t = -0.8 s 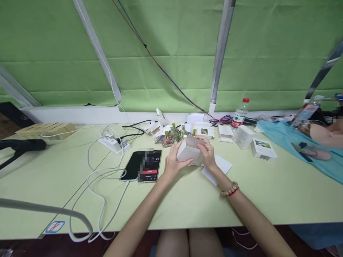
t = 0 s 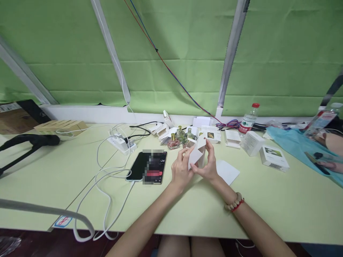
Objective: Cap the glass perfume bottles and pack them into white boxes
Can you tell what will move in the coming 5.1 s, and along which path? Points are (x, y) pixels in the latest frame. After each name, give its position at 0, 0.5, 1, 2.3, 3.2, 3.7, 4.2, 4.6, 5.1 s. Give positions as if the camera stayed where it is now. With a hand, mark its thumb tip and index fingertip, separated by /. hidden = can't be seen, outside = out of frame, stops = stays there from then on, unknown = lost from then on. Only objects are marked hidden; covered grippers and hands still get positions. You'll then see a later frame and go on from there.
white cardboard insert sleeve: (197, 153) (209, 148) (212, 148) (215, 145) (188, 146) hidden hidden hidden hidden
white perfume box with green floral picture: (202, 165) (202, 165) (191, 152) (195, 158) (191, 158) (166, 153) (166, 155) (167, 157) (168, 158)
left hand: (195, 161)/(192, 147) (188, 152)/(182, 142) (195, 157)/(186, 144) (198, 163)/(193, 156) (188, 153)/(185, 146) (175, 147)/(178, 148) (170, 145)/(171, 148) (173, 149)/(171, 152) (174, 150)/(173, 152)
right hand: (192, 162)/(205, 139) (211, 149)/(212, 137) (215, 150)/(216, 136) (216, 144)/(225, 132) (194, 154)/(195, 144) (195, 156)/(199, 162) (206, 156)/(208, 157) (201, 155)/(199, 145) (203, 152)/(201, 148)

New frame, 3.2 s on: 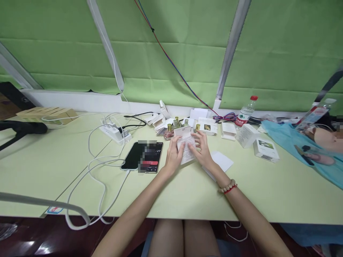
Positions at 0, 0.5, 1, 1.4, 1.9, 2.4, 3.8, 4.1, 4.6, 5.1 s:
white perfume box with green floral picture: (186, 148) (161, 143) (161, 145) (162, 147) (164, 148) (154, 147) (174, 140) (180, 144) stops
greenish glass perfume bottle: hidden hidden hidden hidden hidden hidden (192, 125) (182, 130) (177, 135) hidden
pinkish glass perfume bottle with gold top: (186, 137) (186, 137) (186, 137) (186, 137) (186, 137) (184, 137) (200, 142) stops
left hand: (184, 144)/(181, 137) (170, 138)/(174, 139) (165, 135)/(167, 138) (168, 139)/(167, 142) (169, 140)/(169, 143) (161, 137)/(159, 141) (173, 138)/(165, 135) (184, 145)/(174, 134) (183, 146)/(173, 133) (183, 145)/(176, 135)
right hand: (190, 145)/(191, 135) (191, 146)/(194, 153) (201, 148)/(203, 148) (196, 147)/(194, 137) (198, 144)/(197, 140) (184, 135)/(187, 132) (193, 124)/(195, 116) (188, 131)/(185, 123) (181, 137)/(178, 129) (184, 134)/(181, 133)

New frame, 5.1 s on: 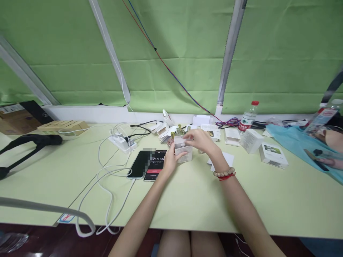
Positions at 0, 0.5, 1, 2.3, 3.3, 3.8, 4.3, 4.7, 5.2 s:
left hand: (187, 152)/(179, 142) (184, 150)/(180, 140) (178, 146)/(180, 145) (179, 146)/(181, 140) (183, 149)/(183, 145) (185, 150)/(182, 148) (184, 151)/(181, 144) (191, 157)/(175, 138) (187, 152)/(181, 147)
right hand: (187, 141)/(184, 141) (192, 145)/(190, 144) (193, 144)/(191, 134) (190, 145)/(189, 139) (186, 143)/(184, 142) (185, 146)/(182, 144) (185, 149)/(183, 146) (189, 159)/(180, 140) (184, 154)/(182, 137)

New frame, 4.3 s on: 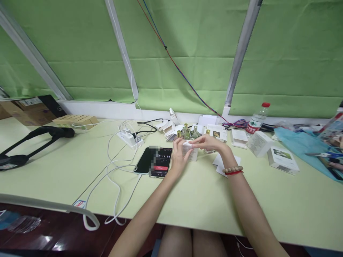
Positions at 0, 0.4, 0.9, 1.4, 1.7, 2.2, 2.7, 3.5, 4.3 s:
white perfume box with green floral picture: (190, 151) (188, 148) (191, 148) (204, 149) (227, 136) (262, 146) (259, 143) stops
white cardboard insert sleeve: (225, 165) (225, 165) (225, 165) (225, 165) (225, 165) (225, 165) (225, 165) (226, 162) (205, 160)
left hand: (191, 149)/(188, 142) (197, 156)/(182, 136) (194, 150)/(188, 145) (203, 158)/(198, 156) (202, 160)/(203, 159) (202, 162)/(205, 160) (202, 161)/(205, 160) (201, 161)/(202, 161) (199, 152)/(196, 150)
right hand: (192, 147)/(189, 144) (196, 157)/(186, 139) (191, 152)/(189, 135) (202, 145)/(199, 133) (235, 130)/(232, 119) (262, 139)/(272, 134) (253, 140)/(275, 132) (227, 160)/(225, 153) (200, 148)/(195, 143)

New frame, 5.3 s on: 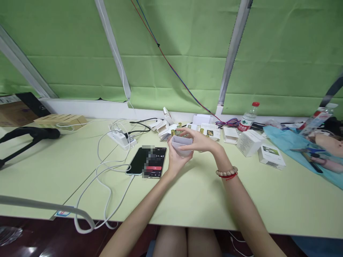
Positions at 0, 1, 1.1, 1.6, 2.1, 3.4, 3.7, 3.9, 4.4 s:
white cardboard insert sleeve: (182, 144) (180, 144) (181, 144) (180, 145) (180, 145) (175, 145) (171, 145) (175, 148) (173, 155)
white perfume box with yellow floral picture: (230, 135) (230, 135) (230, 135) (228, 132) (226, 129) (189, 143) (188, 148) hidden hidden
left hand: (193, 152)/(175, 137) (171, 139)/(183, 140) (170, 139)/(183, 140) (171, 139)/(182, 140) (172, 139)/(183, 140) (165, 137)/(182, 137) (173, 137)/(181, 140) (171, 135)/(185, 139) (192, 144)/(184, 134)
right hand: (180, 149)/(175, 131) (223, 145)/(220, 142) (222, 144)/(220, 142) (224, 141)/(221, 138) (224, 131)/(224, 128) (187, 140)/(179, 131) (185, 156)/(172, 128) (186, 161)/(168, 129) (180, 162)/(161, 144)

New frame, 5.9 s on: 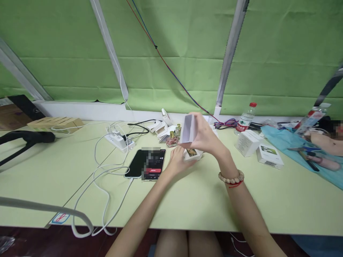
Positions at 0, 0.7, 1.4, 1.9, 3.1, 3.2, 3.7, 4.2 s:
white cardboard insert sleeve: (188, 130) (208, 122) (193, 131) (194, 133) (186, 135) (184, 135) (169, 134) (171, 134)
white perfume box with yellow floral picture: (193, 153) (186, 148) (183, 148) (187, 153) (186, 155) (186, 153) (178, 148) (179, 149)
left hand: (193, 159)/(187, 145) (193, 155)/(181, 139) (188, 157)/(185, 143) (189, 155)/(185, 143) (188, 153)/(181, 148) (185, 149)/(177, 145) (168, 142)/(168, 137) (168, 142)/(165, 136)
right hand: (180, 143)/(184, 116) (203, 118)/(214, 98) (187, 124)/(198, 112) (190, 124)/(200, 120) (175, 139)/(190, 124) (178, 135)/(188, 124) (178, 137)/(174, 127) (177, 139)/(176, 136)

